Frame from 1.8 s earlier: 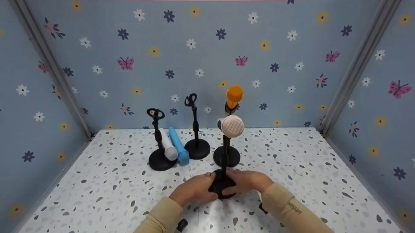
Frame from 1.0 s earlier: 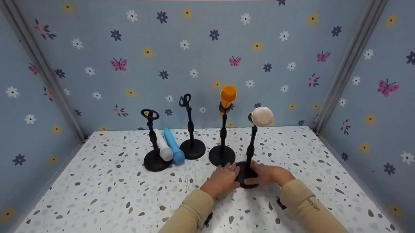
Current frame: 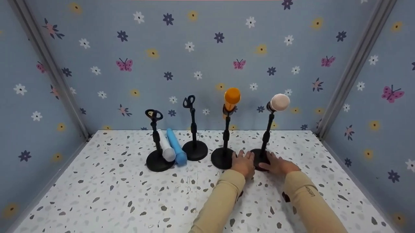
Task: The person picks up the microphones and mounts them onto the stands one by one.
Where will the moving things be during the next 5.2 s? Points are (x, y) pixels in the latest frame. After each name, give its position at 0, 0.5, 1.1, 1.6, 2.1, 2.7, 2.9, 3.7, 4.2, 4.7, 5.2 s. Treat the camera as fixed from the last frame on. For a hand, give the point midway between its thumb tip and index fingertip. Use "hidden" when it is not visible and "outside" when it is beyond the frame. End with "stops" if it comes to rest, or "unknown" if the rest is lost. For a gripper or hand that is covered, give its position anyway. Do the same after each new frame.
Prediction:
left hand: (249, 158) (249, 154) (249, 155) (249, 155) (198, 154) (150, 157) (154, 154) (159, 155) stops
right hand: (259, 155) (259, 152) (259, 152) (254, 156) (227, 163) (190, 153) (184, 151) (169, 152) (167, 155) (166, 161) (165, 166)

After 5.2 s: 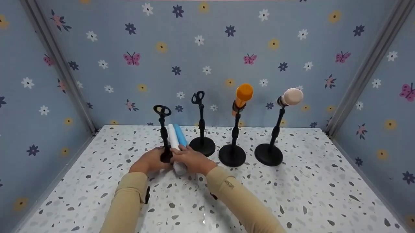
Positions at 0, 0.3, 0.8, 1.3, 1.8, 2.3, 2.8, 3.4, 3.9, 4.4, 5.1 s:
white microphone: (176, 148) (176, 150) (174, 156) (174, 162) (176, 160) (179, 158) (189, 145) (210, 129) (235, 134) (255, 129) (259, 135)
black microphone stand with round base: (164, 135) (164, 135) (164, 134) (164, 134) (164, 134) (163, 136) (161, 149) (179, 159) (204, 160) (228, 159) (235, 159)
left hand: (168, 154) (168, 153) (169, 155) (166, 155) (167, 154) (166, 154) (163, 164) (177, 171) (199, 171) (219, 170) (231, 154)
right hand: (172, 163) (175, 166) (166, 158) (165, 164) (168, 157) (170, 154) (179, 143) (203, 129) (223, 131) (239, 133) (242, 135)

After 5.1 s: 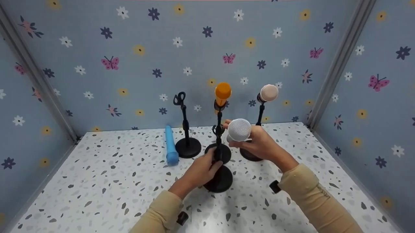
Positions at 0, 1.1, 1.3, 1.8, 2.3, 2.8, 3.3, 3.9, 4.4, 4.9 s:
white microphone: (238, 131) (244, 110) (238, 111) (229, 116) (222, 117) (229, 123) (228, 123) (227, 125) stops
right hand: (223, 133) (221, 114) (217, 116) (212, 120) (210, 124) (211, 127) (210, 127) (210, 126) stops

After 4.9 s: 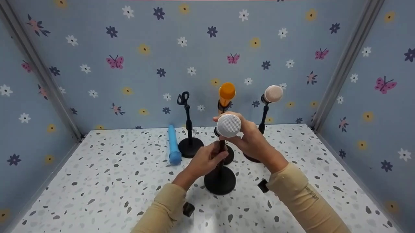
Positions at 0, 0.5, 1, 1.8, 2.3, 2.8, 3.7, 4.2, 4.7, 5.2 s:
right hand: (216, 124) (216, 125) (215, 125) (217, 125) (216, 124) (221, 127) (218, 168) (214, 177) stops

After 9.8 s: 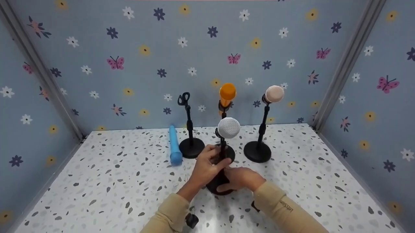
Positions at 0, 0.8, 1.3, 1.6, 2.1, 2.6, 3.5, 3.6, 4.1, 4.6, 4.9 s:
white microphone: (228, 128) (230, 119) (229, 114) stops
left hand: (224, 151) (223, 144) (223, 137) stops
right hand: (215, 174) (214, 173) (214, 173) (214, 173) (215, 173) (216, 175) (215, 155) (216, 153) stops

